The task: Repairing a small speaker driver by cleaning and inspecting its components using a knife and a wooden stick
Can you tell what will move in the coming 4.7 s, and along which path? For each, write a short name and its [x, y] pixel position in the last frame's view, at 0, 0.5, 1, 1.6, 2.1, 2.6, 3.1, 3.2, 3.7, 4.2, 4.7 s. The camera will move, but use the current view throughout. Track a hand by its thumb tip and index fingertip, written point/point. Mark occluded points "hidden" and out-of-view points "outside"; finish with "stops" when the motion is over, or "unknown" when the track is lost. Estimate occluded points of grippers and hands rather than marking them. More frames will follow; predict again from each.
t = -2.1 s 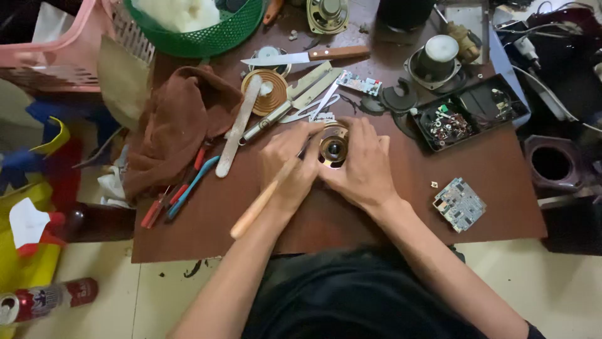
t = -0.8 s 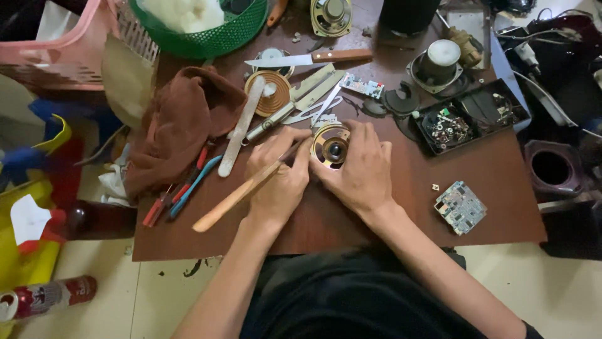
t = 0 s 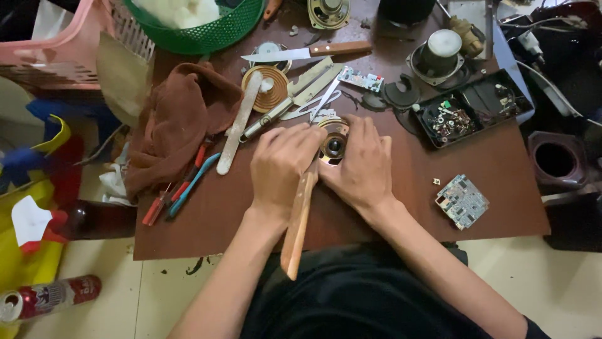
wooden-handled knife: [304, 196] [293, 195] [234, 181] [247, 184] [287, 202] [314, 196] [326, 201] [328, 198] [312, 199] [284, 179] [291, 194]
left hand: [316, 145]/[326, 135] [313, 141]/[325, 133] [300, 144]/[301, 138] [312, 145]/[316, 137] [311, 147]/[314, 131] [330, 142]/[328, 133] [333, 147]/[335, 139] [337, 145]/[339, 139] [337, 144]/[341, 138] [337, 143]/[343, 140] [328, 142]/[337, 137]
right hand: [318, 158]/[343, 119] [321, 160]/[344, 119] [314, 132]/[343, 132] [319, 129]/[341, 140] [335, 160]/[355, 111] [324, 175]/[352, 117] [329, 164]/[342, 127] [329, 167]/[341, 126] [324, 176]/[342, 128] stops

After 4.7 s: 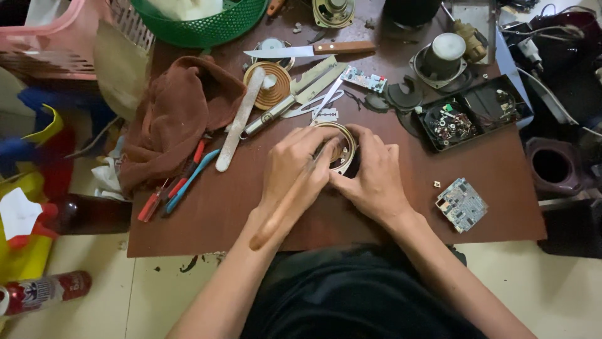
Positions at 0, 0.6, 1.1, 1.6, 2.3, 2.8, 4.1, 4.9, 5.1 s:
wooden-handled knife: [293, 193] [292, 191] [294, 193] [296, 194] [290, 192] [286, 191] [297, 202] [296, 195] [305, 186]
small brass-coloured speaker frame: [332, 148] [333, 148] [333, 147] [333, 148] [332, 148] [332, 148] [331, 148] [328, 136] [328, 137]
left hand: [333, 141]/[343, 137] [337, 139]/[342, 138] [338, 139]/[342, 136] [340, 144]/[347, 141] [339, 146]/[345, 141] [335, 144]/[343, 139] [347, 156]/[349, 153] [324, 133]/[326, 128] [322, 127]/[323, 120]
right hand: [326, 176]/[347, 129] [327, 175]/[346, 128] [328, 175]/[346, 127] [329, 172]/[346, 127] [329, 174]/[345, 127] [327, 176]/[344, 127] [328, 177]/[329, 120] [326, 169]/[354, 119] [319, 164]/[346, 121]

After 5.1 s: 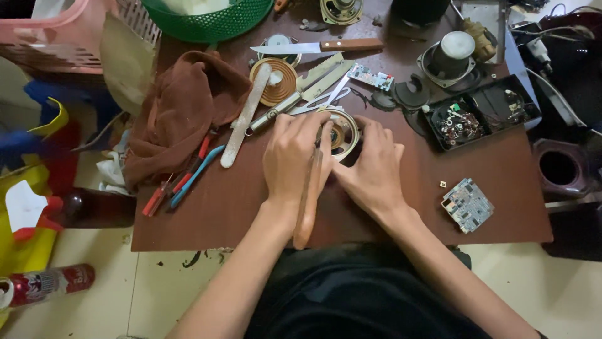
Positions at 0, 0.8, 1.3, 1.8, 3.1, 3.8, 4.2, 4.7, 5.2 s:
wooden-handled knife: [310, 184] [329, 183] [319, 178] [312, 180] [317, 173] [293, 211] [305, 203] [238, 182] [223, 133]
left hand: [328, 125]/[329, 117] [344, 131]/[347, 123] [341, 126]/[341, 120] [344, 129]/[344, 124] [343, 121]/[345, 115] [308, 151]/[304, 136] [283, 152]/[301, 137] [302, 138]/[300, 146] [299, 125]/[298, 128]
right hand: [325, 162]/[352, 120] [332, 157]/[352, 119] [329, 159]/[352, 120] [341, 151]/[358, 134] [344, 154]/[359, 136] [350, 144]/[373, 104] [329, 155]/[372, 105] [317, 148]/[358, 110] [313, 157]/[341, 103]

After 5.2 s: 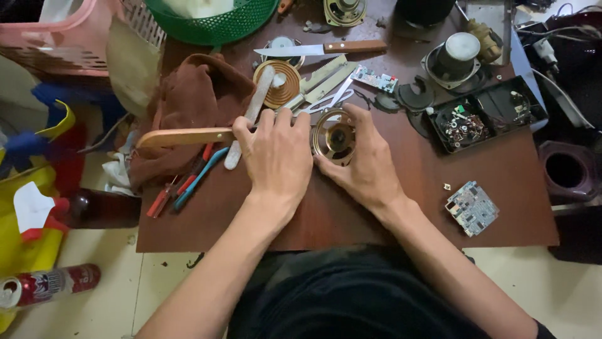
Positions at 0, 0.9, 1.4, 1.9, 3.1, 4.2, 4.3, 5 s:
wooden-handled knife: [226, 135] [226, 146] [229, 147] [247, 115] [304, 194] [280, 120] [292, 113] [261, 107]
left hand: [301, 127]/[300, 130] [298, 138]/[300, 145] [309, 134]/[303, 137] [323, 122]/[325, 122] [290, 142]/[301, 129] [324, 134]/[325, 134] [327, 133]/[326, 134] [317, 129]/[321, 128]
right hand: [316, 159]/[344, 105] [315, 157]/[341, 105] [314, 158]/[346, 105] [327, 157]/[362, 111] [320, 152]/[362, 111] [329, 158]/[364, 113] [331, 158]/[363, 113] [324, 154]/[363, 113]

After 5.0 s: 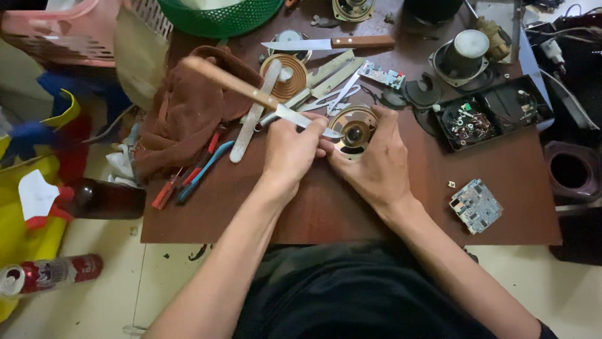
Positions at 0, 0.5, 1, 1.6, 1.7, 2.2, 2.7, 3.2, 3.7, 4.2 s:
wooden-handled knife: [268, 101] [336, 81] [268, 91] [319, 149] [310, 132] [308, 146] [314, 150] [287, 85] [322, 114] [270, 89]
left hand: [324, 123]/[327, 123] [343, 119]/[345, 123] [329, 121]/[330, 116] [350, 136]/[352, 131] [341, 132]/[343, 132] [335, 137]/[338, 135] [346, 131]/[342, 135] [330, 111]/[329, 113] [345, 119]/[338, 122] [330, 110]/[324, 113]

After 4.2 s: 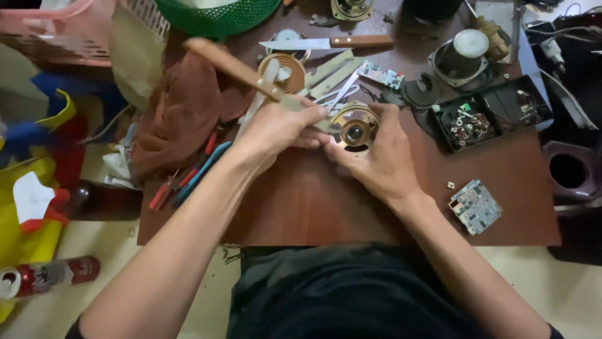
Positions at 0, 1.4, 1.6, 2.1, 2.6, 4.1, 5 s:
wooden-handled knife: [268, 89] [254, 145] [268, 164] [275, 166] [276, 163] [271, 141] [279, 92]
left hand: [328, 110]/[322, 113] [313, 146]/[315, 141] [313, 162]/[327, 137] [326, 140]/[336, 137] [326, 146]/[335, 147] [332, 140]/[333, 138] [344, 128]/[340, 123]
right hand: [327, 149]/[369, 109] [334, 157]/[373, 104] [332, 159]/[371, 107] [332, 158]/[361, 100] [333, 162]/[355, 100] [332, 155]/[369, 108] [330, 153]/[360, 109]

